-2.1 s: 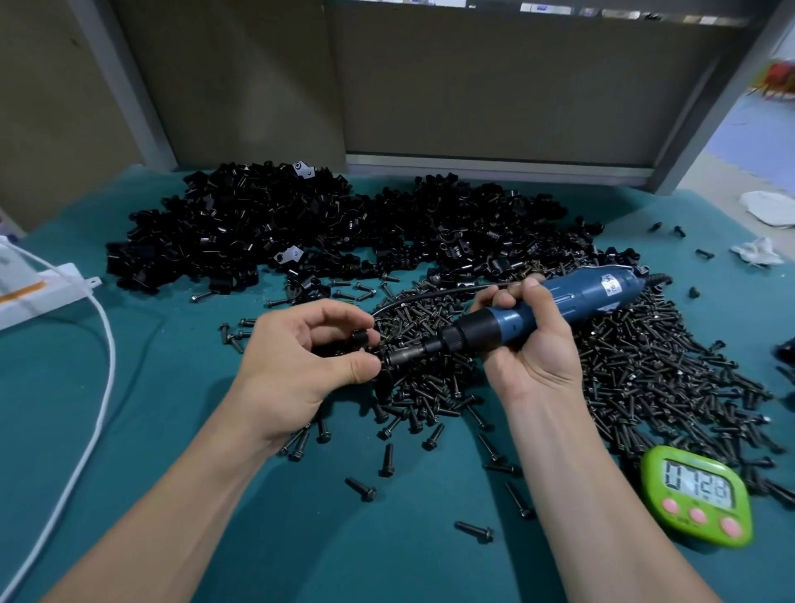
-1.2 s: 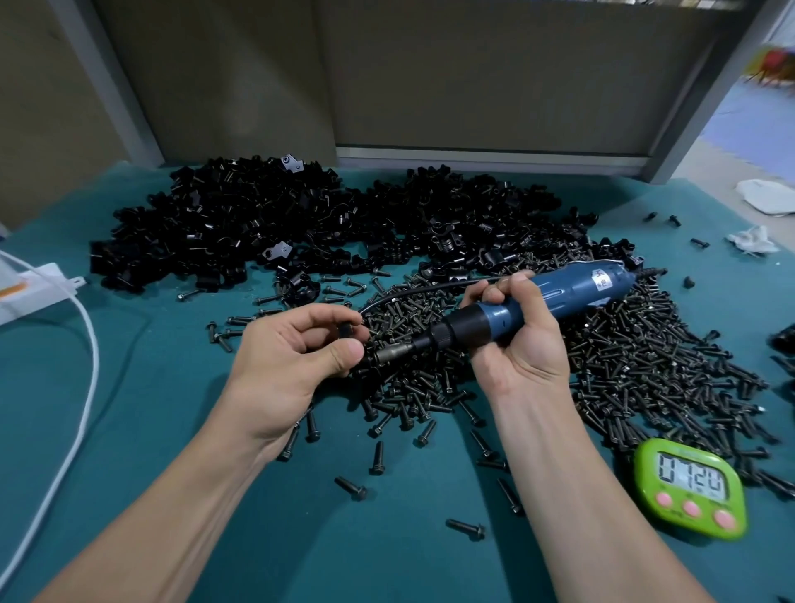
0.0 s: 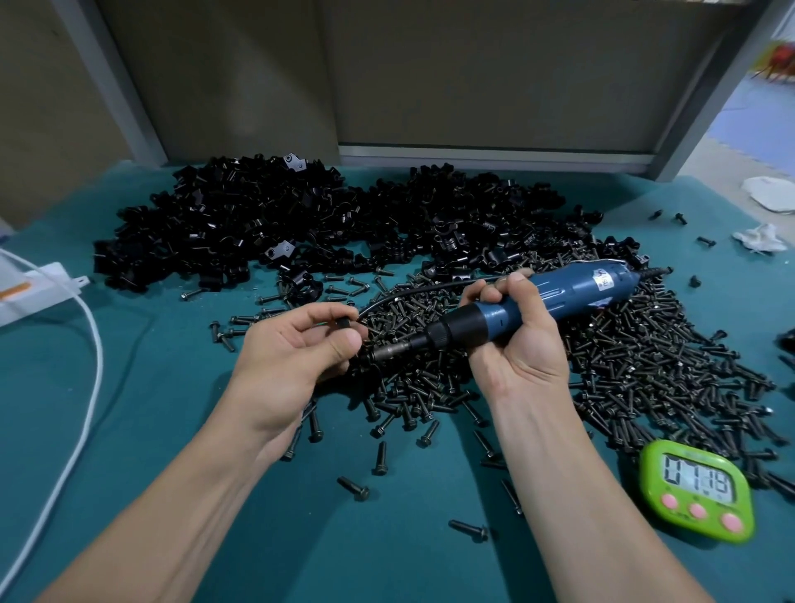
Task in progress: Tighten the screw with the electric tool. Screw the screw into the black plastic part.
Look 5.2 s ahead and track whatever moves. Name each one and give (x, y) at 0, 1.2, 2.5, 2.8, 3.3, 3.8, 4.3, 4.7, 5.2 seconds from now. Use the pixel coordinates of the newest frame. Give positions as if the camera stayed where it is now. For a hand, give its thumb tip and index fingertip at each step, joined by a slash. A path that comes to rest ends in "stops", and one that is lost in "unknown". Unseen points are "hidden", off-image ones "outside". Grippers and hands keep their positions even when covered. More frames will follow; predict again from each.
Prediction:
blue electric screwdriver: (515, 308) (446, 315) (470, 293) (470, 293) (468, 336) (496, 314) (509, 320) (525, 319) (516, 318)
black plastic clamp part: (348, 343) (326, 338) (371, 317) (363, 320) (342, 338) (352, 332) (365, 360) (358, 374) (359, 372)
left hand: (361, 339)/(360, 314) (326, 308)/(345, 295) (353, 324)/(368, 304) (372, 318)/(388, 308) (353, 309)/(366, 322) (382, 367)/(380, 316) (392, 371)/(394, 366) (387, 406)/(378, 405) (383, 397)/(367, 399)
right hand: (499, 273)/(516, 266) (442, 292)/(481, 268) (370, 323)/(386, 314) (356, 335)/(364, 331) (449, 306)/(495, 317) (483, 289)/(478, 270) (493, 272)/(498, 272) (511, 271)/(522, 278) (501, 274)/(516, 284)

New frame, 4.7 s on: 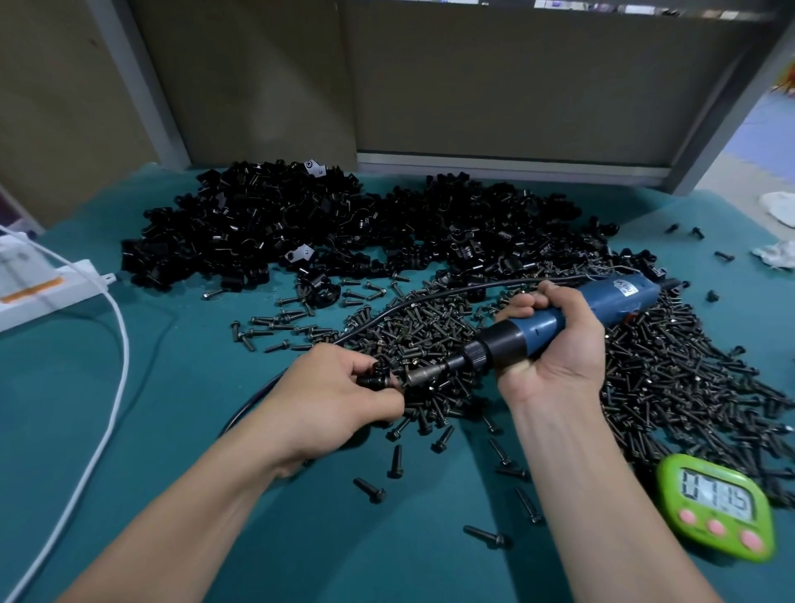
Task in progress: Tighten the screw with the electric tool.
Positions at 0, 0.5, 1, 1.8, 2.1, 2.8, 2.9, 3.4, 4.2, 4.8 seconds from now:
blue electric screwdriver: (543, 328) (533, 327) (533, 323) (529, 318) (529, 316) (528, 316) (528, 316) (528, 316) (545, 317) (549, 317)
black plastic clamp part: (376, 377) (376, 375) (378, 373) (377, 374) (378, 373) (378, 374) (378, 374) (378, 373) (400, 390) (409, 406)
left hand: (405, 410)/(395, 408) (399, 401)/(384, 403) (405, 394)/(393, 396) (409, 393)/(395, 398) (408, 395)/(397, 397) (406, 395)/(394, 395) (406, 394)/(393, 396) (407, 392)/(391, 396) (413, 420)/(425, 396) (431, 411)/(429, 412)
right hand: (529, 280)/(539, 288) (519, 284)/(534, 293) (518, 280)/(532, 290) (517, 274)/(532, 277) (518, 272)/(535, 274) (516, 271)/(532, 272) (516, 272)/(531, 275) (517, 272)/(533, 272) (540, 273)/(548, 266) (542, 271)/(554, 267)

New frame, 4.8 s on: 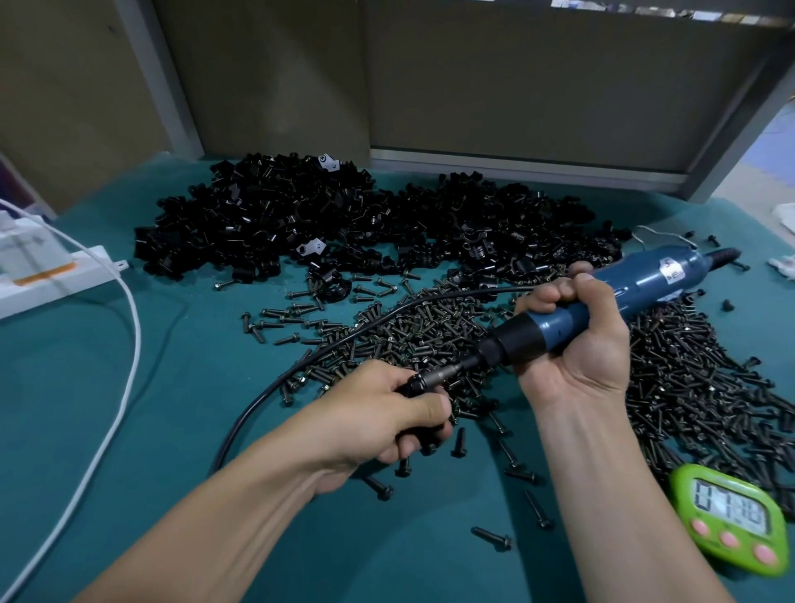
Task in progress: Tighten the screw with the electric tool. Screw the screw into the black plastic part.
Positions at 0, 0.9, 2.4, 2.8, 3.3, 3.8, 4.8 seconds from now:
blue electric screwdriver: (565, 320) (556, 328) (513, 294) stops
black plastic clamp part: (419, 404) (504, 488) hidden hidden hidden hidden hidden
black plastic clamp part: hidden hidden (374, 289) (375, 331) (372, 314) (379, 308) (408, 309)
left hand: (442, 410)/(439, 411) (356, 336)/(374, 323) (386, 297)/(387, 327) (343, 282)/(371, 326) (342, 280)/(386, 331) (402, 321)/(409, 298) (381, 307)/(396, 290)
right hand: (558, 273)/(571, 270) (549, 284)/(558, 280) (430, 313)/(421, 274) (361, 359)/(374, 311) (383, 317)/(385, 323) (408, 335)/(404, 298) (422, 331)/(427, 305)

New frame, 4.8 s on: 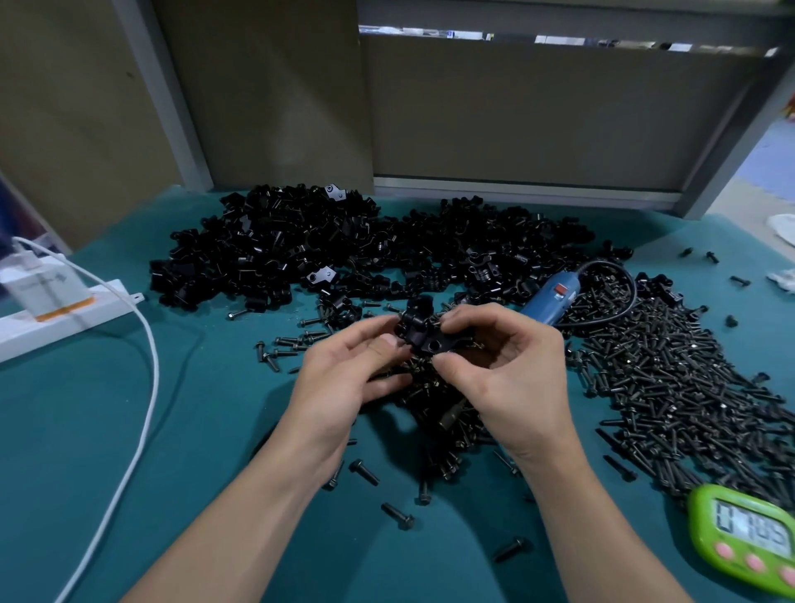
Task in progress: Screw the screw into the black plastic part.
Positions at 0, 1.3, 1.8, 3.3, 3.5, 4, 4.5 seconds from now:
black plastic clamp part: (422, 336) (403, 333) (389, 342) (404, 328) (402, 328) (395, 332) (397, 336)
left hand: (395, 335)/(410, 318) (385, 327)/(428, 324) (369, 322)/(413, 328) (384, 330)/(419, 312) (388, 326)/(422, 316) (403, 349)/(407, 314) (409, 345)/(408, 301)
right hand: (437, 357)/(441, 332) (440, 370)/(417, 376) (419, 363)/(400, 363) (410, 353)/(421, 322) (402, 353)/(413, 322) (395, 364)/(415, 337) (395, 369)/(425, 323)

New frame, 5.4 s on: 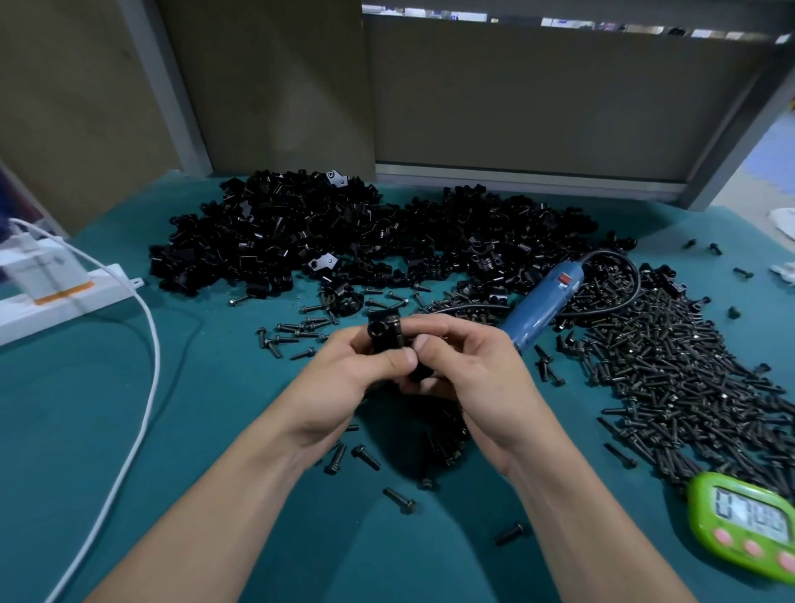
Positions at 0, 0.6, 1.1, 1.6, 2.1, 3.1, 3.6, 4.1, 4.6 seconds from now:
black plastic clamp part: (390, 338) (384, 342) (412, 310) (372, 330) (378, 346) (376, 343) (385, 346) (393, 350) (393, 354)
dark metal screw: hidden hidden hidden hidden hidden (472, 312) (426, 341) (426, 340) (420, 353)
left hand: (417, 358)/(440, 331) (339, 285)/(427, 322) (408, 326)/(403, 287) (391, 331)/(377, 316) (398, 356)/(402, 332) (398, 351)/(405, 337) (413, 360)/(416, 341) (418, 370)/(424, 342) (417, 378)/(424, 351)
right hand: (414, 343)/(398, 331) (410, 346)/(409, 344) (430, 331)/(443, 335) (416, 331)/(406, 338) (456, 349)/(439, 349) (487, 316)/(469, 308) (424, 344)/(434, 342) (431, 329)/(434, 356) (428, 348)/(428, 368)

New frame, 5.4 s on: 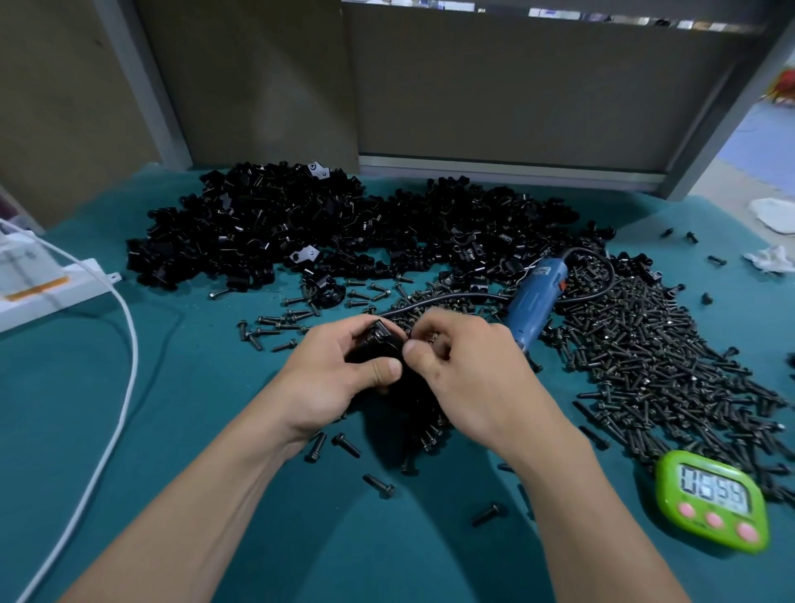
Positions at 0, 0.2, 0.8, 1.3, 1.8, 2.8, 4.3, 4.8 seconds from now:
black plastic clamp part: (376, 344) (379, 346) (382, 347) (382, 338) (380, 343) (385, 359) stops
left hand: (402, 367)/(408, 345) (404, 370)/(410, 346) (401, 375)/(410, 337) (405, 362)/(402, 319) (405, 378)/(403, 333) (392, 344)/(418, 351) (398, 350)/(414, 338) (398, 355)/(409, 344)
right hand: (411, 342)/(420, 360) (407, 330)/(430, 372) (413, 332)/(417, 360) (409, 316)/(414, 360) (413, 330)/(412, 345) (408, 319)/(418, 347) (401, 317)/(415, 366) (414, 343)/(420, 364)

